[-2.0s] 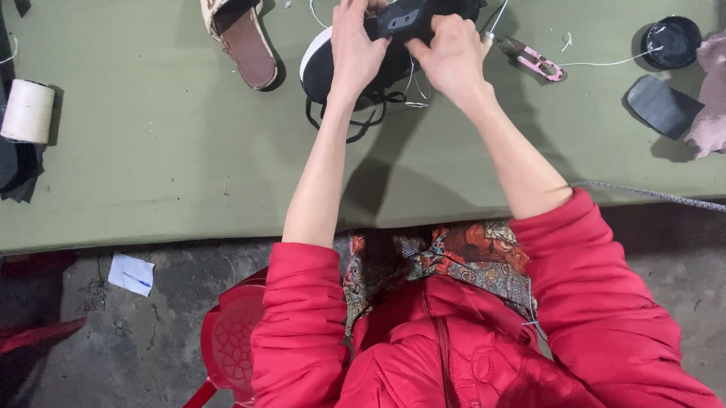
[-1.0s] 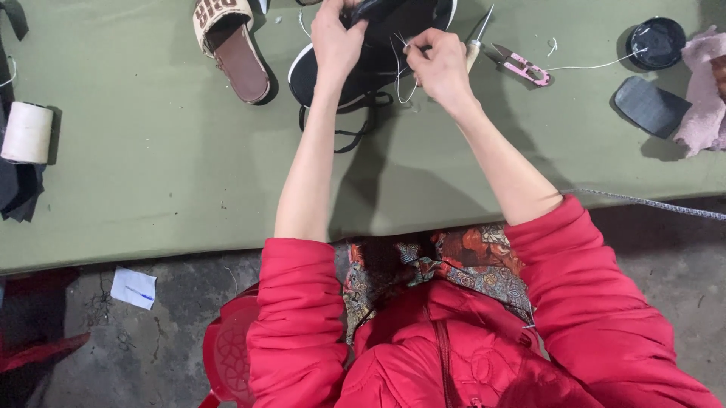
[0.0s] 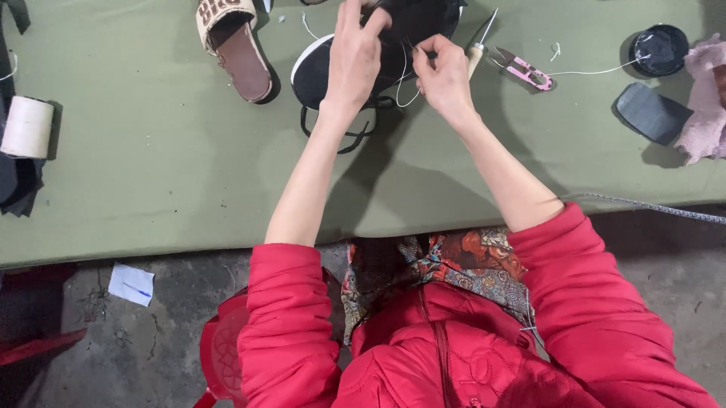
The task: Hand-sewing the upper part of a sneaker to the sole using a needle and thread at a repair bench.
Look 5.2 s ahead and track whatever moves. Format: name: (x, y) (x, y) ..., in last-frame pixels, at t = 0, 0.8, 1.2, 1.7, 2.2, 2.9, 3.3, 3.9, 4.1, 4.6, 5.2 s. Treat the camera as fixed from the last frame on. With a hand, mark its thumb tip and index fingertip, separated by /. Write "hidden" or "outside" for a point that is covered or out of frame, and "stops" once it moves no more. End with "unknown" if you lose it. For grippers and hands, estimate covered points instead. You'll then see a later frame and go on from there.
needle with white thread: (404, 77) (408, 81) (408, 83) (411, 89) (418, 89) (410, 84) (414, 100) (422, 74) (426, 70) (403, 55) (382, 58)
left hand: (357, 40)/(380, 27) (370, 52)/(381, 36) (372, 40)/(394, 20) (391, 28)/(397, 25) (380, 41)/(398, 35) (391, 31)/(396, 35) (381, 44)/(401, 38) (380, 37)/(403, 25) (373, 46)/(394, 45) (409, 34)/(412, 21) (385, 21)/(414, 26)
right hand: (418, 50)/(416, 60) (421, 55)/(419, 67) (423, 55)/(422, 70) (426, 46)/(441, 75) (408, 51)/(425, 50) (430, 47)/(428, 45) (417, 54)/(429, 55) (429, 51)/(427, 69) (434, 40)/(436, 61) (419, 51)/(398, 47) (443, 59)/(431, 56)

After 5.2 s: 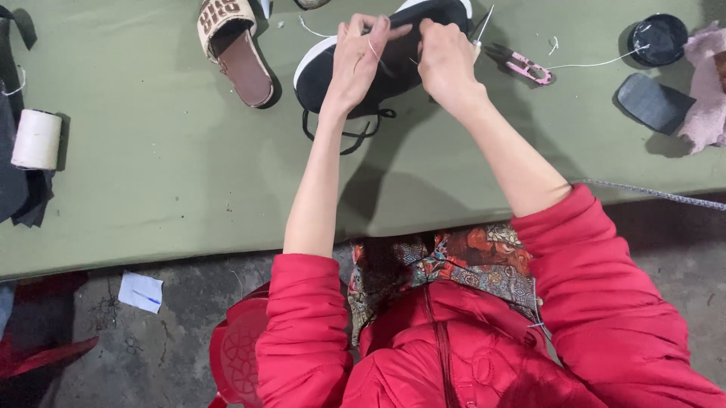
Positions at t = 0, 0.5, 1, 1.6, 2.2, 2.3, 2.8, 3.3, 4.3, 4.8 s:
black sneaker with white sole: (386, 56) (384, 57) (385, 57) (386, 57) (382, 56) (383, 57) (385, 62) (389, 62) (393, 66) (393, 69)
needle with white thread: (380, 59) (384, 70) (383, 68) (394, 81) (415, 84) (401, 90) (420, 93) (413, 103) (414, 114) (421, 125)
left hand: (381, 22)/(410, 26) (387, 34)/(414, 33) (384, 25)/(411, 24) (422, 83)/(408, 56) (397, 64)/(399, 75) (401, 67)/(401, 77) (399, 83)/(412, 61) (383, 86)/(413, 53) (377, 100)/(415, 71) (380, 104)/(416, 89)
right hand: (440, 57)/(428, 55) (426, 56)/(428, 59) (436, 48)/(423, 50) (391, 64)/(400, 84) (439, 60)/(441, 37) (413, 73)/(417, 53) (446, 80)/(446, 99) (417, 72)/(437, 85) (423, 73)/(442, 84) (424, 61)/(424, 75)

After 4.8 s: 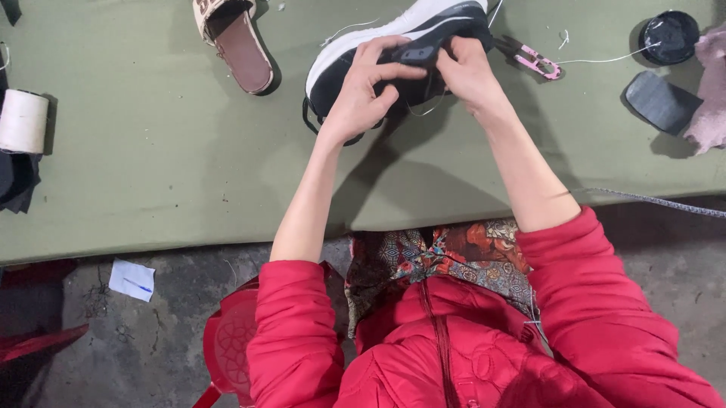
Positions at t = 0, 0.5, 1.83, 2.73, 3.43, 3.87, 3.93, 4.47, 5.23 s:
black sneaker with white sole: (399, 57) (404, 59) (397, 57) (397, 54) (396, 47) (393, 46) (390, 43) (385, 47) (387, 51)
needle with white thread: (424, 110) (424, 110) hidden (289, 51) (443, 117) (436, 58) (424, 40) (407, 40) (407, 53)
left hand: (385, 92)/(424, 78) (385, 20)/(404, 0) unknown
right hand: (432, 49)/(431, 64) (430, 60)/(451, 77) (429, 45)/(443, 66) (429, 41)/(439, 62) (431, 46)/(446, 62) (439, 58)/(420, 58) (440, 58)/(417, 56) (420, 62)/(410, 56) (427, 77)/(412, 70)

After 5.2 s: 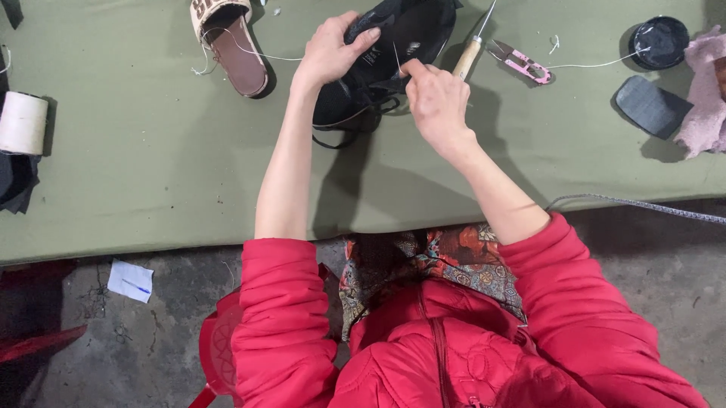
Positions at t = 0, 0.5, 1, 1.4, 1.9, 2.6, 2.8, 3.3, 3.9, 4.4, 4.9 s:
black sneaker with white sole: (380, 57) (385, 54) (390, 53) stops
needle with white thread: (397, 59) (404, 59) (438, 62) (435, 81) (424, 82) (440, 78) (444, 86) (436, 86) (427, 100) (260, 56) (268, 64)
left hand: (377, 29)/(363, 38) (389, 38)/(388, 21) unknown
right hand: (419, 82)/(405, 75) (427, 89)/(415, 83) (452, 73)/(438, 77) (454, 97)/(438, 100) (454, 98)/(447, 99) (469, 98)/(458, 98) (467, 99)/(456, 98) (462, 104)/(450, 104) (458, 97)/(452, 93) (407, 53)/(416, 15) (402, 57)/(413, 19)

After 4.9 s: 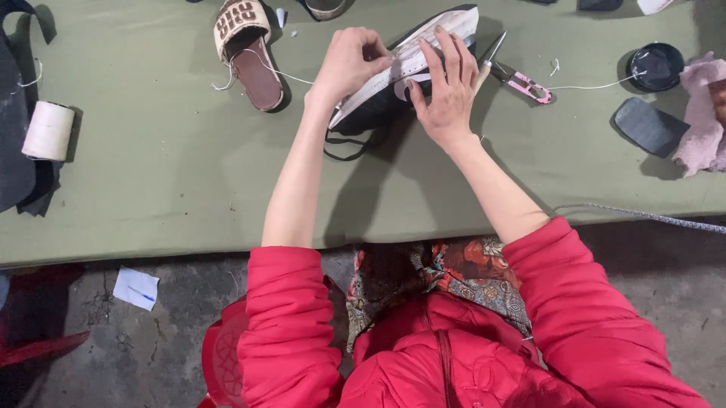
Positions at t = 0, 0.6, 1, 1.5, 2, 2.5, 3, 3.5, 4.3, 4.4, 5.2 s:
needle with white thread: (297, 77) (304, 75) (303, 72) (309, 74) (451, 132) stops
wooden-handled awl: (484, 70) (484, 70) (484, 70) (484, 70) (484, 70) (484, 70) (484, 70) (484, 79) (493, 65) stops
left hand: (388, 62)/(388, 63) (387, 58)/(383, 60) (382, 63)/(389, 57) (376, 77)/(390, 64) (404, 98)/(398, 60) (378, 84)/(394, 59) (376, 74)/(394, 57) (392, 85)/(392, 55) (401, 102)/(392, 58) (399, 102)/(393, 58) (415, 85)/(388, 45)
right hand: (411, 76)/(422, 42) (414, 77)/(422, 39) (413, 73)/(426, 49) (412, 72)/(428, 62) (423, 71)/(426, 58) (473, 65)/(463, 39) (475, 67)/(462, 45) (494, 59)/(501, 67) (493, 76)/(495, 56) (497, 74)/(497, 53) (491, 80)/(489, 54)

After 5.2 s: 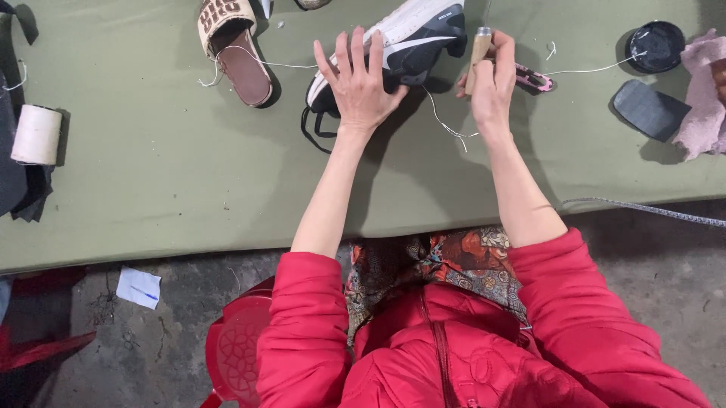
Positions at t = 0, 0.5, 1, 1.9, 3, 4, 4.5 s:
black sneaker with white sole: (390, 52) (372, 41) (364, 33) (361, 33) (364, 32) (381, 41) (387, 60)
wooden-handled awl: (481, 48) (440, 68) (417, 80) (414, 49) (409, 36) (413, 71) (416, 99)
left hand: (406, 74)/(376, 33) (365, 50)/(362, 18) (346, 15)/outside (351, 13)/outside (351, 10)/(352, 8) (386, 59)/(369, 22) (395, 91)/(370, 48)
right hand: (483, 67)/(481, 39) (446, 83)/(437, 68) (417, 93)/(413, 82) (418, 66)/(413, 43) (413, 49)/(408, 31) (411, 82)/(419, 55) (417, 109)/(425, 80)

